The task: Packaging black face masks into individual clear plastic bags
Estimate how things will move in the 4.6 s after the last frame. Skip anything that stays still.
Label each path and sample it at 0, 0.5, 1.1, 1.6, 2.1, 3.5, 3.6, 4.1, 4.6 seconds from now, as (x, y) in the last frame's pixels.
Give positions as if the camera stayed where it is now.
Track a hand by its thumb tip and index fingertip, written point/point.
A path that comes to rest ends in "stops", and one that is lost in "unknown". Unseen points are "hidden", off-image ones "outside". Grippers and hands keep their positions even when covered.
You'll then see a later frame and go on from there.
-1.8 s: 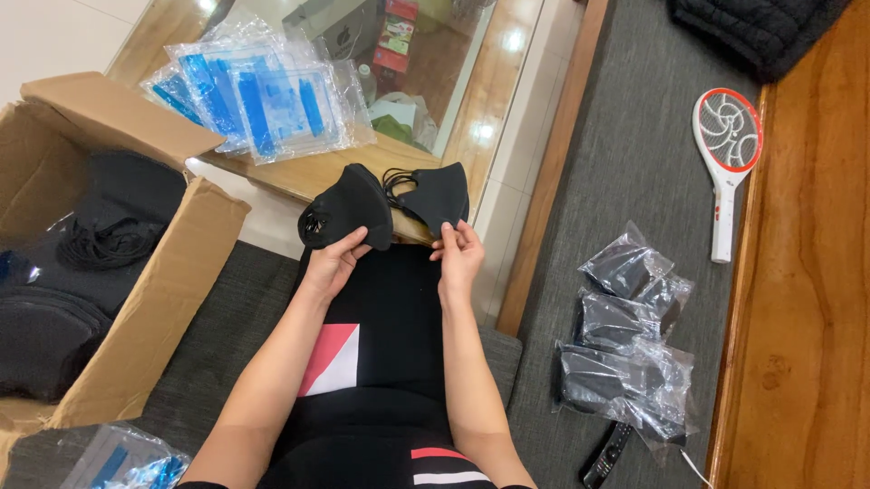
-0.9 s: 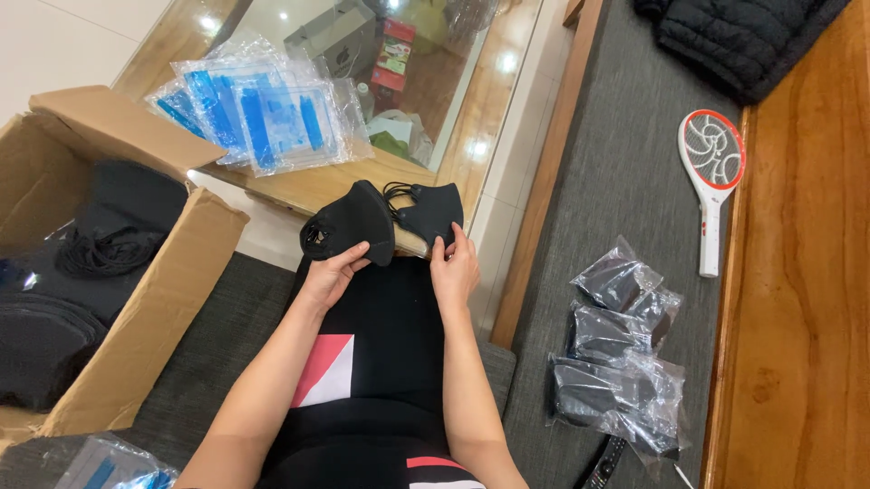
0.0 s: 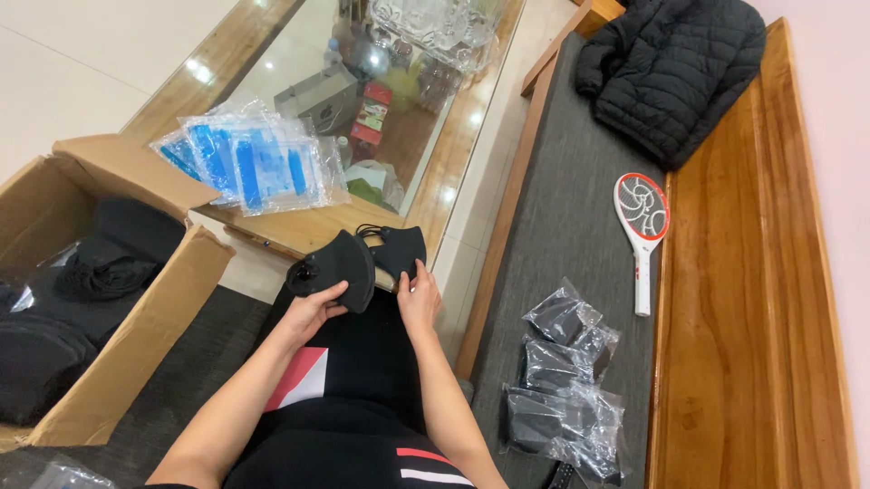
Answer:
stack of black face masks: (334, 270) (340, 267) (353, 275) (344, 276) (329, 277) (324, 259) (328, 259) (351, 262) (350, 273)
black face mask: hidden hidden hidden hidden (355, 258) (392, 241) (392, 240) (399, 229) (399, 229)
left hand: (347, 285)/(341, 267) (351, 278)/(344, 267) (372, 297)/(359, 280) (365, 295)/(352, 285) (356, 291)/(338, 276) (342, 271)/(313, 257) (346, 272)/(315, 255) (368, 273)/(346, 260) (366, 287)/(353, 274)
right hand: (405, 273)/(416, 260) (403, 257)/(401, 251) (378, 263)/(393, 231) (374, 267)/(375, 261) (371, 283)/(365, 276) (397, 264)/(420, 253) (398, 262)/(421, 253) (369, 266)/(391, 237) (382, 257)/(385, 241)

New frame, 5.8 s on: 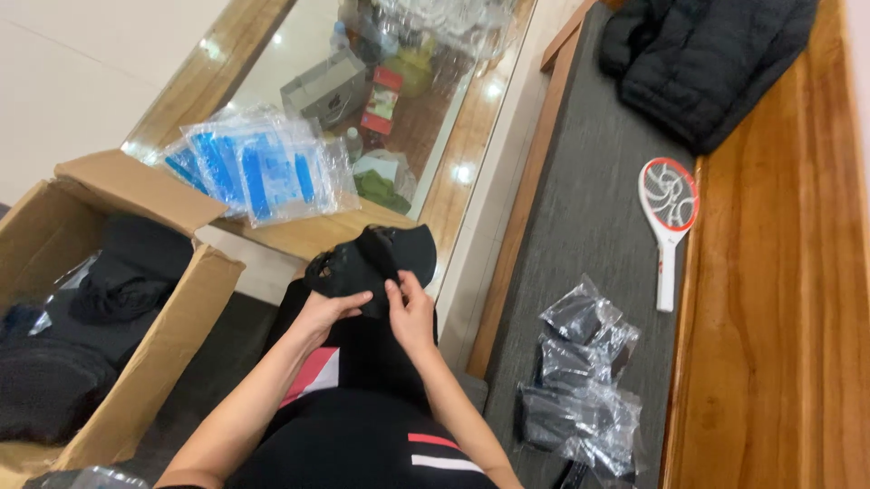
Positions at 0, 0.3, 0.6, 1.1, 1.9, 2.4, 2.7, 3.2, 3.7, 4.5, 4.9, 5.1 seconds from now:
stack of black face masks: (345, 274) (321, 269) (314, 264) (323, 268) (345, 274) (362, 281) (366, 289) (360, 291) (339, 276) (329, 280) (307, 270) (316, 272)
black face mask: (377, 257) (406, 251) (412, 246) (410, 252) (410, 252) (410, 252) (410, 252) (410, 252) (410, 252) (410, 252) hidden hidden
black face mask: hidden hidden hidden hidden hidden hidden hidden hidden (362, 266) (358, 265) (411, 248) (410, 250)
left hand: (374, 296)/(349, 273) (341, 284)/(321, 272) (334, 280)/(314, 270) (345, 287)/(317, 274) (362, 290)/(333, 271) (374, 301)/(356, 283) (380, 309)/(370, 292) (377, 307)/(368, 293) (362, 290)/(348, 277) (354, 296)/(334, 281) (329, 285)/(308, 276) (337, 290)/(316, 282)
right hand: (391, 284)/(390, 277) (409, 274)/(412, 272) (421, 267)/(423, 266) (419, 272)/(436, 264) (417, 265)/(420, 259) (381, 288)/(398, 254) (393, 279)/(399, 256) (387, 280)/(391, 270) (371, 294)/(363, 285) (386, 284)/(383, 276) (420, 271)/(422, 269) (420, 273)/(427, 269)

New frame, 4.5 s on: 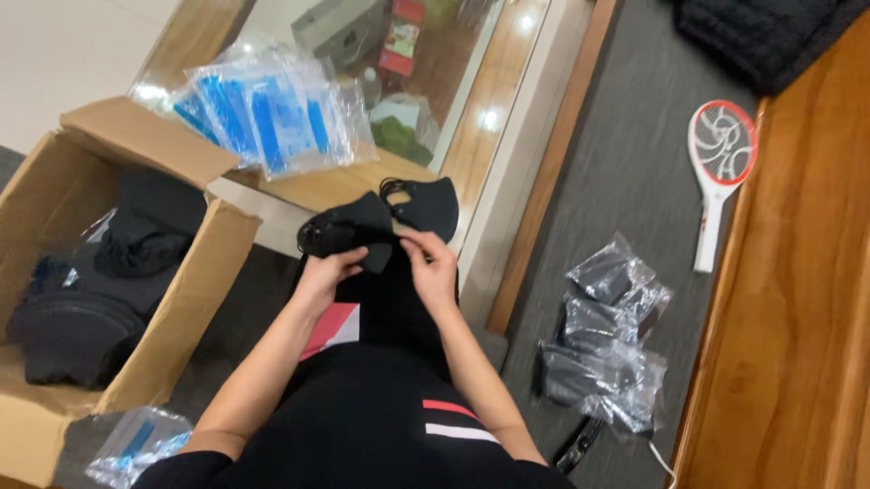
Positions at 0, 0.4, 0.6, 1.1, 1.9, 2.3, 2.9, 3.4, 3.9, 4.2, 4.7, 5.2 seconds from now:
stack of black face masks: (344, 234) (322, 223) (331, 225) (344, 230) (375, 239) (378, 249) (375, 254) (372, 253) (350, 233) (344, 231) (349, 236) (328, 224)
black face mask: (367, 221) (428, 201) (427, 203) (424, 206) (426, 207) (426, 207) (426, 207) (426, 207) (426, 207) (426, 207) (426, 207) hidden
black face mask: hidden hidden hidden hidden hidden hidden hidden hidden (368, 229) (372, 223) (378, 221) (432, 201)
left hand: (370, 251)/(350, 234) (344, 239)/(323, 229) (352, 244)/(332, 235) (365, 247)/(341, 230) (391, 259)/(370, 237) (391, 270)/(381, 251) (394, 271)/(385, 255) (389, 268)/(379, 254) (380, 249)/(361, 234) (377, 246)/(357, 228) (379, 250)/(360, 231) (351, 239)/(327, 228)
right hand: (402, 239)/(399, 231) (438, 225)/(441, 223) (439, 227)/(446, 223) (438, 228)/(456, 218) (394, 244)/(416, 211) (410, 232)/(417, 209) (409, 229)/(408, 220) (403, 234)/(402, 228) (385, 252)/(388, 241) (385, 257)/(376, 242) (402, 243)/(401, 234) (441, 231)/(444, 227)

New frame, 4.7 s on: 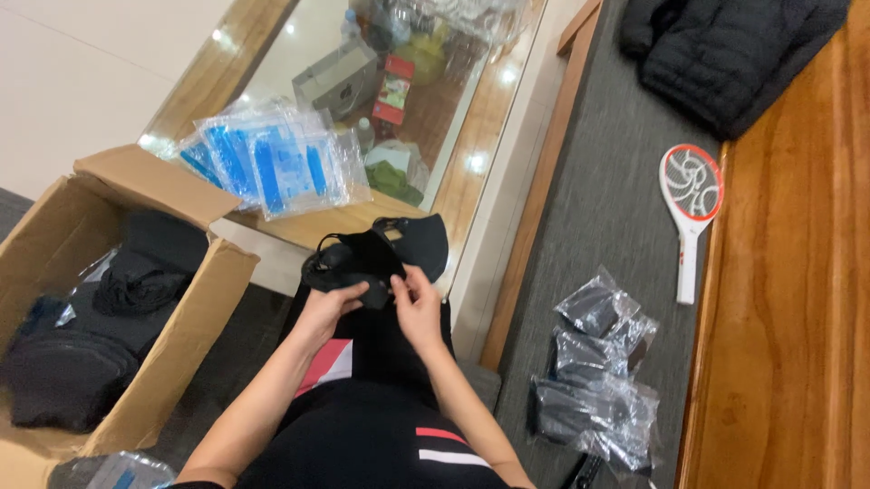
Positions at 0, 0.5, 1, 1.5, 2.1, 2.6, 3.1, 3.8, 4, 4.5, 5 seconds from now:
stack of black face masks: (343, 272) (323, 261) (337, 265) (350, 267) (372, 277) (374, 288) (370, 290) (347, 269) (347, 271) (348, 270) (318, 257)
black face mask: (372, 255) (422, 237) (423, 236) (419, 240) (417, 239) (417, 239) (417, 239) (417, 239) (417, 239) (417, 239) hidden
black face mask: hidden hidden hidden hidden hidden hidden hidden (374, 257) (379, 256) (373, 261) (414, 242)
left hand: (372, 285)/(353, 268) (345, 275)/(321, 265) (356, 281)/(334, 269) (369, 282)/(339, 262) (386, 293)/(366, 273) (385, 308)/(376, 290) (386, 306)/(377, 292) (376, 285)/(361, 271) (380, 287)/(361, 269) (382, 290)/(361, 270) (341, 272)/(318, 260)
right hand: (394, 277)/(394, 269) (432, 266)/(434, 262) (432, 264)/(447, 260) (430, 265)/(441, 255) (399, 272)/(412, 242) (399, 270)/(399, 252) (394, 273)/(398, 273) (384, 284)/(386, 278) (391, 284)/(394, 270) (398, 274)/(396, 269) (425, 260)/(427, 257)

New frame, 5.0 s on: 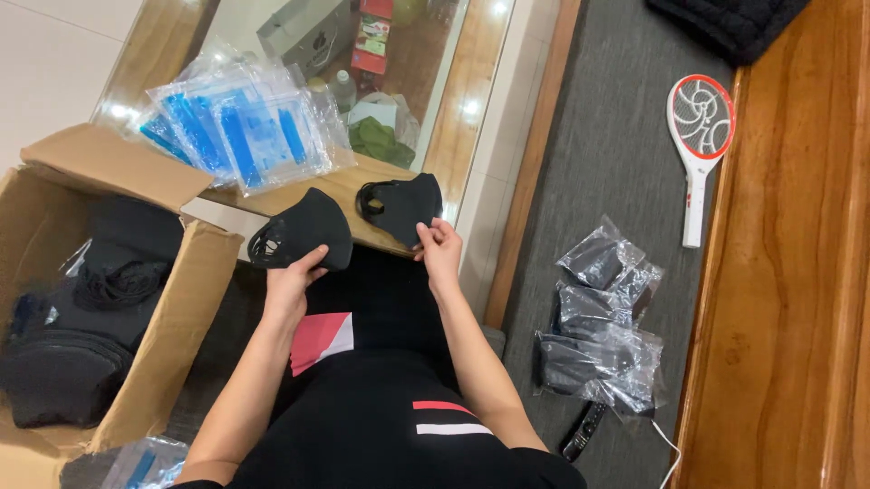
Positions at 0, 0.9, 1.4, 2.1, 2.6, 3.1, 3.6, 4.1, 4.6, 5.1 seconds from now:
stack of black face masks: (306, 232) (323, 237) (342, 245) (366, 253) (362, 261) (361, 265) (361, 265) (362, 268) (338, 251) (328, 241)
left hand: (331, 247)/(307, 235) (347, 251)/(328, 239) (362, 258)/(335, 238) (383, 273)/(372, 257) (381, 279)/(369, 262) (381, 283)/(371, 266) (382, 283)/(371, 265) (379, 288)/(370, 269) (370, 264)/(355, 252) (372, 265)/(354, 248)
right hand: (420, 226)/(423, 223) (427, 223)/(445, 207) (428, 218)/(434, 211) (386, 243)/(398, 212) (390, 240)/(396, 220) (390, 240)/(397, 237) (397, 241)/(398, 220) (399, 239)/(395, 235) (379, 255)/(383, 243) (376, 257)/(376, 246)

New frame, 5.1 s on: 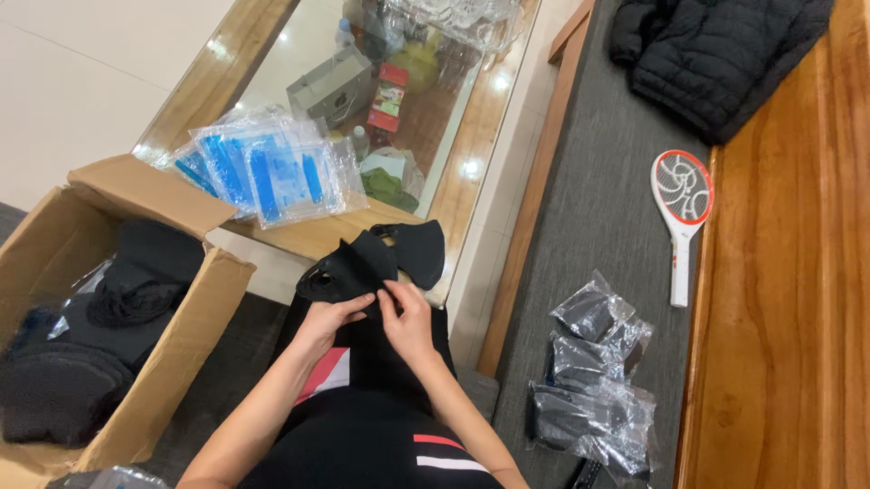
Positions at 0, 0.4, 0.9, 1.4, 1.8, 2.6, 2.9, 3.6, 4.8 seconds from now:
stack of black face masks: (334, 276) (331, 275) (324, 267) (326, 268) (332, 268) (366, 286) (365, 289) (366, 301) (345, 291)
black face mask: (370, 261) (373, 264) (417, 244) stops
left hand: (375, 301)/(358, 284) (359, 297)/(341, 283) (347, 286)/(332, 277) (349, 288)/(334, 282) (353, 290)/(338, 283) (382, 314)/(362, 288) (380, 314)/(365, 291) (381, 326)/(376, 302) (372, 309)/(364, 298)
right hand: (381, 292)/(382, 282) (401, 278)/(404, 271) (428, 267)/(432, 266) (430, 270)/(451, 265) (425, 264)/(446, 258) (395, 279)/(411, 251) (396, 283)/(405, 255) (401, 278)/(400, 267) (384, 287)/(386, 282)

